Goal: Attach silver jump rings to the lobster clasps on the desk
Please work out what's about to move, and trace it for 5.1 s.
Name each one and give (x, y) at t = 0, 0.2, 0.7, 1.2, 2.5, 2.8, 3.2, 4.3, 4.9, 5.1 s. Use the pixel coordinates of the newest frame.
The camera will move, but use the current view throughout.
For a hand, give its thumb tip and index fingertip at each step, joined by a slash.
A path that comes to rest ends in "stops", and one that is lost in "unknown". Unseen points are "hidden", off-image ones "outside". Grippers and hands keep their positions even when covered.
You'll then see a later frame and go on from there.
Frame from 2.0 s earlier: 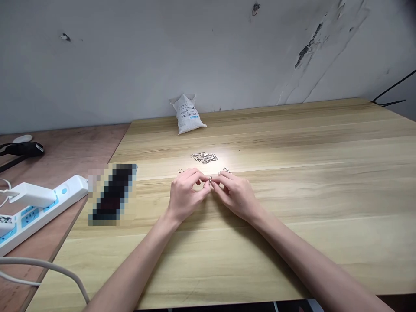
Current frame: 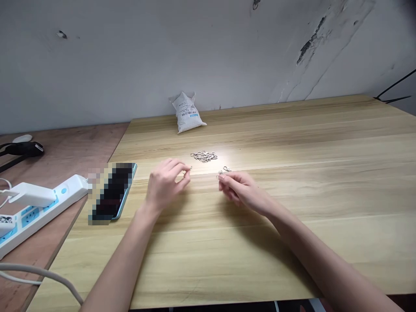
silver jump ring: (191, 168) (180, 176) (182, 178) hidden hidden hidden hidden hidden hidden hidden
silver lobster clasp: hidden hidden hidden hidden (208, 158) (207, 158) (208, 158) (210, 157) (216, 165) (216, 165)
left hand: (187, 173)/(189, 175) (176, 176)/(178, 179) (176, 183)/(180, 176) (205, 160)/(206, 154) (205, 162)/(207, 162) (204, 161)/(207, 161) (204, 162)/(207, 163) (199, 158)/(203, 158) (183, 175)/(188, 173) (193, 175)/(199, 169)
right hand: (219, 177)/(222, 192) (234, 165)/(237, 173) (233, 168)/(231, 172) (221, 160)/(217, 159) (210, 160)/(208, 162) (211, 158)/(209, 161) (209, 164)/(207, 166) (215, 158)/(214, 161) (225, 183)/(218, 184) (223, 164)/(218, 162)

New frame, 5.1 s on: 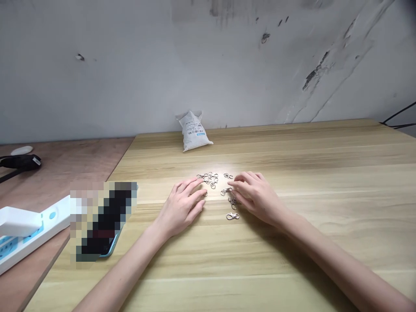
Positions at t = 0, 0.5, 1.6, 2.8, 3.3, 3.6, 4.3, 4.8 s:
silver lobster clasp: (226, 192) (223, 198) (220, 217) (216, 212) (214, 212) (215, 213) (214, 213) (217, 214)
left hand: (201, 202)/(207, 194) (201, 201)/(206, 195) (217, 219)/(219, 223) (212, 214)/(216, 217) (208, 210)/(212, 213) (206, 211)/(210, 215) (208, 211)/(212, 212) (210, 212)/(213, 215)
right hand: (235, 191)/(228, 187) (228, 193)/(229, 198) (223, 217)/(224, 220) (221, 213)/(219, 216) (221, 217)/(219, 211) (221, 219)/(220, 227) (221, 214)/(217, 213) (223, 214)/(222, 223)

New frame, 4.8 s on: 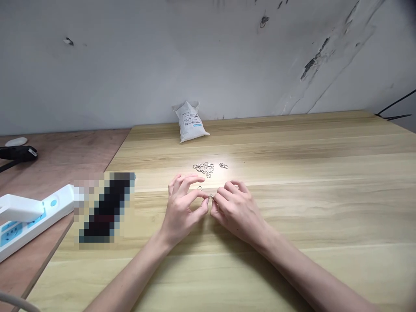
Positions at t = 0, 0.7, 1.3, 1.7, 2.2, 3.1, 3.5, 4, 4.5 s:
silver lobster clasp: (211, 199) (207, 196) (217, 192) hidden hidden hidden hidden hidden hidden
silver lobster clasp: hidden hidden hidden hidden (208, 171) (205, 191) (208, 192) (205, 196) (208, 195)
left hand: (205, 198)/(208, 200) (202, 195)/(204, 198) (197, 197)/(203, 190) (202, 195)/(207, 185) (205, 198)/(211, 181) (201, 192)/(204, 195) (201, 192)/(203, 198) (202, 196)/(203, 199) (203, 197)/(206, 198)
right hand: (217, 200)/(216, 208) (211, 200)/(210, 204) (220, 194)/(218, 194) (216, 179)/(218, 183) (212, 175)/(209, 173) (206, 189)/(204, 200) (211, 189)/(204, 199) (209, 198)/(203, 205) (210, 196)/(208, 199)

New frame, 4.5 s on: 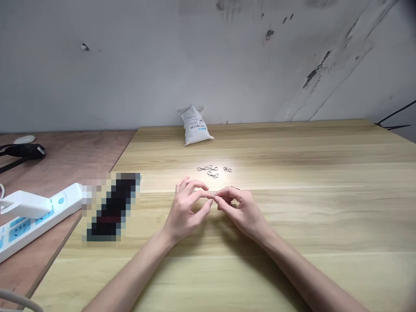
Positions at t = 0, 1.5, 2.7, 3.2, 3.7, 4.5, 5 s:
silver lobster clasp: (213, 175) (213, 175) (213, 175) (213, 175) (212, 176) (209, 205) (207, 209)
left hand: (210, 199)/(212, 199) (208, 199)/(214, 199) (205, 196)/(207, 200) (193, 193)/(195, 197) (194, 191)/(194, 183) (208, 201)/(207, 197) (204, 207)/(207, 202)
right hand: (216, 198)/(215, 201) (219, 197)/(214, 199) (227, 193)/(220, 194) (224, 203)/(219, 206) (215, 178)/(216, 180) (208, 198)/(207, 200) (206, 206)/(207, 207)

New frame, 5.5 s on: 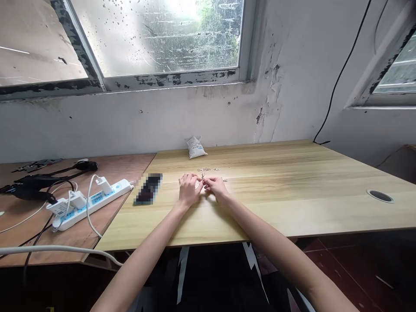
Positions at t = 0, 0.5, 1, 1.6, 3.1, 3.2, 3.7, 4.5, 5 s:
silver lobster clasp: (203, 178) (200, 180) (202, 178) (199, 180) (203, 184) (203, 184) (201, 183) (201, 188) (201, 188)
right hand: (203, 176)/(201, 177) (199, 177)/(200, 180) (200, 175)/(200, 181) (199, 180)/(201, 185) (207, 180)/(206, 180) (205, 182)/(204, 181) (205, 184)/(206, 189) (204, 192)/(202, 187) (206, 196)/(204, 188)

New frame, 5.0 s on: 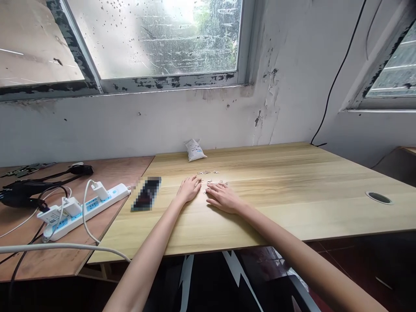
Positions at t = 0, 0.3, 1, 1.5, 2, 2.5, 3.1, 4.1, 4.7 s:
silver lobster clasp: (216, 172) (216, 172) (216, 171) (201, 182) (200, 183) (200, 184) (199, 187) (203, 190) (201, 190)
left hand: (200, 184)/(202, 180) (200, 186)/(202, 182) (198, 187)/(199, 182) (206, 186)/(204, 185) (201, 184)/(200, 185) (198, 184)/(199, 185) (198, 188)/(199, 188) (201, 189)/(202, 190) (201, 191)/(202, 192)
right hand: (207, 200)/(205, 191) (205, 196)/(204, 189) (212, 173)/(213, 169) (203, 178)/(202, 184) (201, 183)/(198, 183) (200, 185)/(197, 188) (202, 191)/(198, 193) (204, 192)/(206, 194) (204, 193)/(202, 198)

